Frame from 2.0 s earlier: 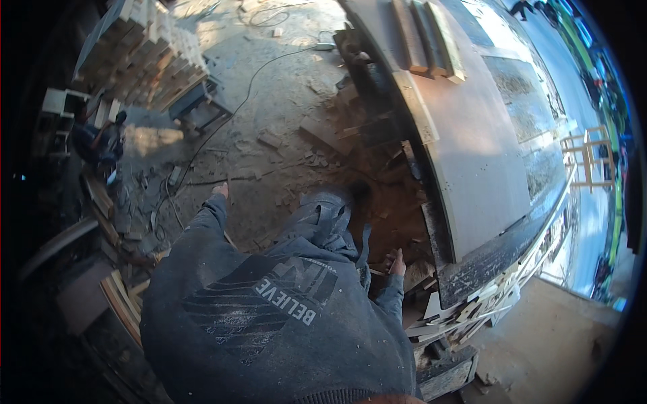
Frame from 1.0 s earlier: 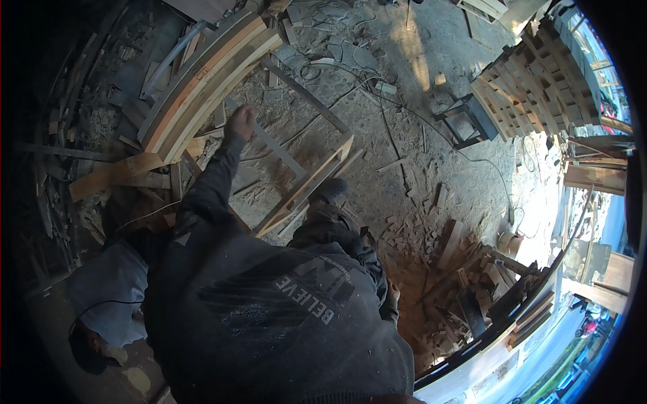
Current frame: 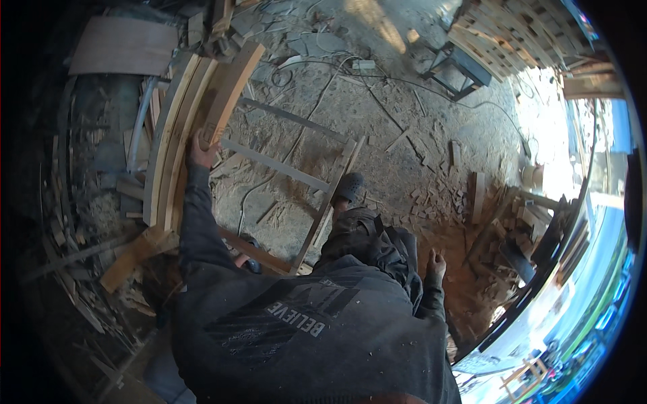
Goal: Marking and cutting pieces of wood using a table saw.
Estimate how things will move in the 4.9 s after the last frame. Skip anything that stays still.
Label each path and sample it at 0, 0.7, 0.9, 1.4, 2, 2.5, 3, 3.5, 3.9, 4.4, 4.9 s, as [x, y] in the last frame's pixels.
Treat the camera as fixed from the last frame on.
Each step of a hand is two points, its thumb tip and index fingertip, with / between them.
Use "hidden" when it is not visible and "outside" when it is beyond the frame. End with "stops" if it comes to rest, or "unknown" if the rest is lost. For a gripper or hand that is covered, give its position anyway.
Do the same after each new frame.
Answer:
orange-toned wooden plank: [217, 113] [487, 279] [501, 303] [509, 318] [514, 316] [514, 314] [514, 314] [507, 319] [510, 322] [515, 321] [520, 325]
plywood saw sled with fence: [530, 317] [530, 317] [530, 317] [530, 317] [530, 317] [530, 317] [530, 317] [530, 317] [521, 326] [527, 320] [530, 325]
small wooden spacer block: [434, 256] [469, 328] [452, 357] [458, 375] [490, 356] stops
left hand: [221, 141]/[200, 127] [472, 275]/[493, 268] [491, 297]/[503, 301] [506, 309]/[510, 317] [510, 305]/[512, 313] [509, 303]/[513, 312] [493, 318]/[505, 326] [496, 313]/[499, 322] [500, 312]/[504, 324] [506, 317]/[513, 327] [511, 322]/[517, 331]
right hand: [431, 250]/[430, 257] [465, 325]/[464, 315] [445, 359]/[449, 348] [447, 373]/[447, 372] [476, 352]/[477, 352] [476, 350]/[477, 350] [477, 350]/[478, 350] [464, 351]/[461, 350] [470, 348]/[467, 349] [450, 363]/[444, 366] [449, 364]/[444, 366]

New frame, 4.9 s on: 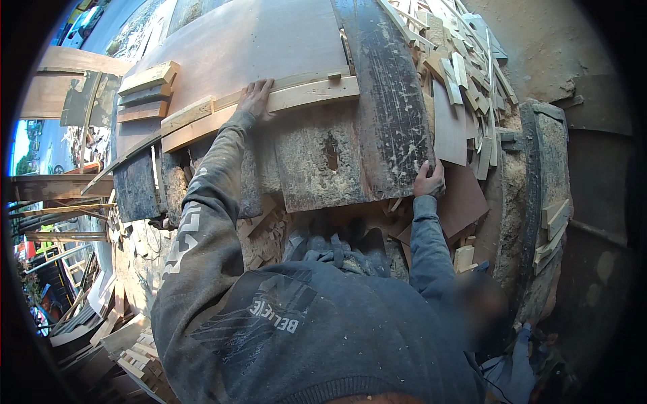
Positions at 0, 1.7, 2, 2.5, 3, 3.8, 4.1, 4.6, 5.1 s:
orange-toned wooden plank: [258, 105] [265, 200] [266, 225] [234, 195] [347, 150] [333, 145] [329, 147] [332, 137] [325, 97]
plywood saw sled with fence: [243, 50] [241, 119] [235, 126] [235, 126] [235, 126] [235, 126] [235, 126] [233, 108] [224, 79]
small wooden spacer block: [334, 77] [356, 169] [360, 219] [372, 227] [415, 221] [442, 193] [451, 183] [444, 144] [440, 105]
left hand: [276, 114]/[271, 78] [296, 202]/[279, 164] [248, 216]/[244, 230] [283, 210]/[256, 200] [368, 168]/[363, 138] [343, 162]/[329, 132] [316, 177]/[305, 138] [317, 168]/[305, 128] [311, 127]/[300, 89]
right hand: [427, 160]/[436, 156] [362, 176]/[364, 160] [365, 228]/[362, 220] [375, 234]/[377, 230] [416, 225]/[415, 224] [446, 200]/[443, 202] [457, 181]/[456, 180] [451, 124]/[445, 128] [440, 86]/[439, 92]

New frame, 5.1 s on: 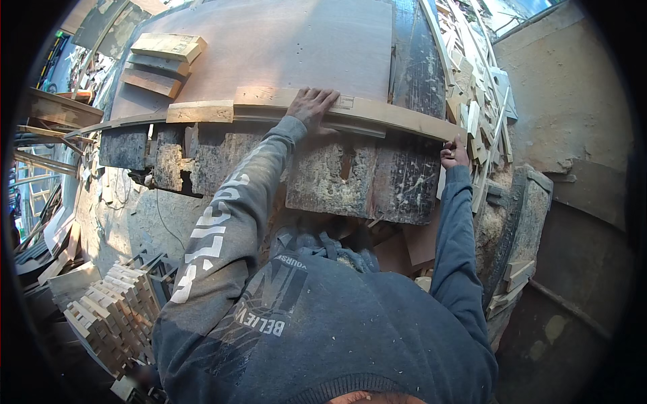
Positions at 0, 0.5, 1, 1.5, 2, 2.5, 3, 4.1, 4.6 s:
orange-toned wooden plank: [354, 106] [356, 89] [358, 80] [360, 72] [325, 50] [322, 61] [306, 153] [138, 123] [133, 119]
plywood saw sled with fence: [268, 53] [275, 36] [280, 24] [286, 16] [292, 6] [291, 19] [273, 88] [219, 115] [219, 115]
small wooden spacer block: [448, 147] hidden hidden hidden hidden hidden hidden [357, 232] [358, 253]
short wooden offcut: hidden hidden hidden hidden [438, 114] [441, 243] hidden hidden hidden
left hand: [334, 131]/[337, 91] [336, 112]/[340, 73] [337, 102]/[340, 63] [339, 94]/[341, 55] [339, 77]/[341, 40] [338, 86]/[332, 50] [318, 163]/[323, 137] [156, 138]/[147, 122] [284, 312]/[279, 302]
right hand: [458, 133]/[454, 138] [457, 117]/[454, 121] [457, 108]/[454, 113] [457, 101]/[454, 105] [461, 142]/[454, 144] [436, 277]/[429, 264] [432, 210]/[435, 210] [358, 233]/[362, 229] [352, 255]/[354, 252]

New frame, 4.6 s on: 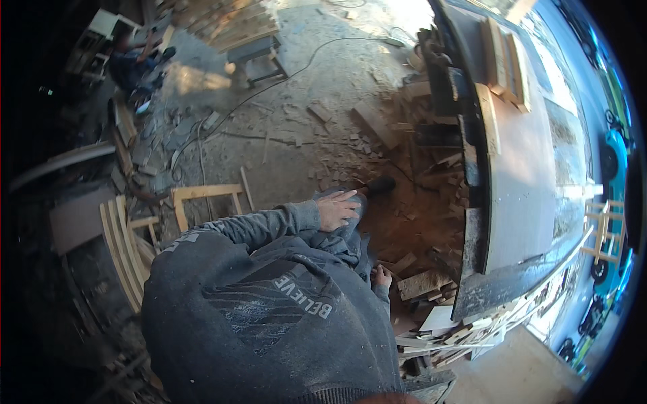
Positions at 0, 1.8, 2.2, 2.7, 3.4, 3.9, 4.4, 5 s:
pale yellow wooden plank: hidden [151, 237] [159, 187] [322, 148] [513, 130] [520, 124] [525, 132] [490, 174]
pale yellow wooden plank: hidden [148, 243] [153, 201] [301, 151] [508, 128] [523, 126] stops
left hand: [346, 224]/[356, 216] [147, 257]/[149, 255] [132, 196]/[142, 183] [297, 106]/[323, 111] [533, 117]/[526, 125] [523, 120]/[532, 143] [529, 133]/[530, 136] [466, 168]/[481, 198]
right hand: [378, 265]/[377, 265] [278, 188]/[285, 185] [287, 188]/[284, 187] [352, 276]/[350, 264] [480, 152]/[480, 160] [452, 171]/[445, 172] [462, 212]/[457, 208] [519, 174]/[507, 171]

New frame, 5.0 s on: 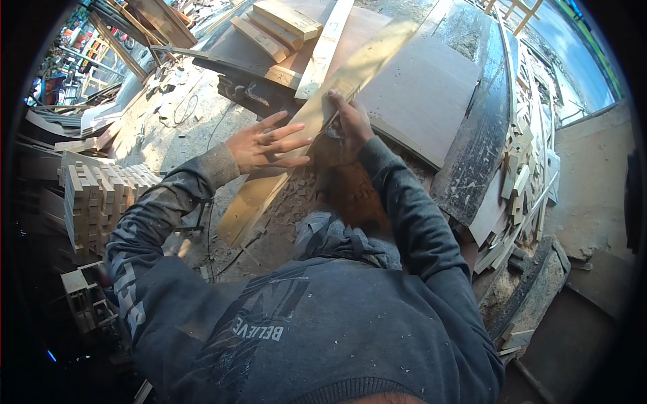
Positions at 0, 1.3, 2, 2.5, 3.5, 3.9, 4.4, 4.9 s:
plywood saw sled with fence: [374, 81] [374, 81] [374, 81] [374, 81] [407, 45] [408, 44] [418, 31] [423, 22]
small wooden spacer block: hidden hidden [429, 169] [428, 169] [450, 120] stops
pale yellow wooden plank: [315, 123] [361, 150] [353, 133] [348, 130] [385, 92] [384, 93] [399, 70] [406, 59]
left hand: [279, 157]/[307, 159] [341, 157]/[361, 132] [373, 166]/[393, 145] [376, 160]/[392, 126] [391, 110]/[407, 94] [393, 111]/[412, 84] [407, 88]/[423, 67] [416, 77]/[429, 57]
right hand: [331, 90]/[328, 100] [378, 165]/[369, 175] [437, 173]/[435, 165] [431, 174]/[435, 161] [472, 191]/[483, 192] [469, 193]/[481, 194] stops

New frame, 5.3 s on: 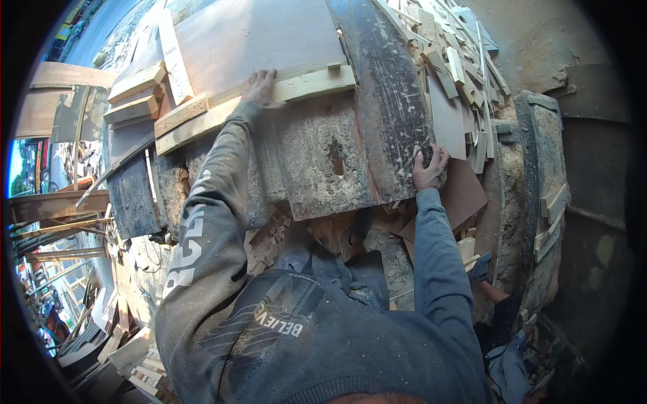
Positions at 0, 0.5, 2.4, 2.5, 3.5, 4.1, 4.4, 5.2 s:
plywood saw sled with fence: [233, 42] [237, 133] [225, 134] [225, 134] [241, 104] [230, 66] [231, 57] [231, 45]
small wooden spacer block: [334, 67] [334, 67] [406, 236] [406, 232] [441, 145] hidden hidden hidden
pale yellow wooden plank: [255, 99] [273, 210] [341, 149] [337, 149] [339, 144] [329, 95] [326, 86] [326, 74]
left hand: [281, 104]/[273, 69] [308, 211]/[290, 174] [347, 161]/[328, 136] [347, 162]/[329, 136] [319, 176]/[306, 135] [309, 125]/[296, 86] [308, 116]/[294, 78] [307, 103]/[293, 65]
right hand: [420, 154]/[432, 145] [363, 185]/[374, 158] [408, 237]/[404, 227] [410, 234]/[406, 223] [449, 125]/[447, 128] [436, 79]/[434, 85] [433, 72]/[431, 79] [429, 60]/[426, 66]

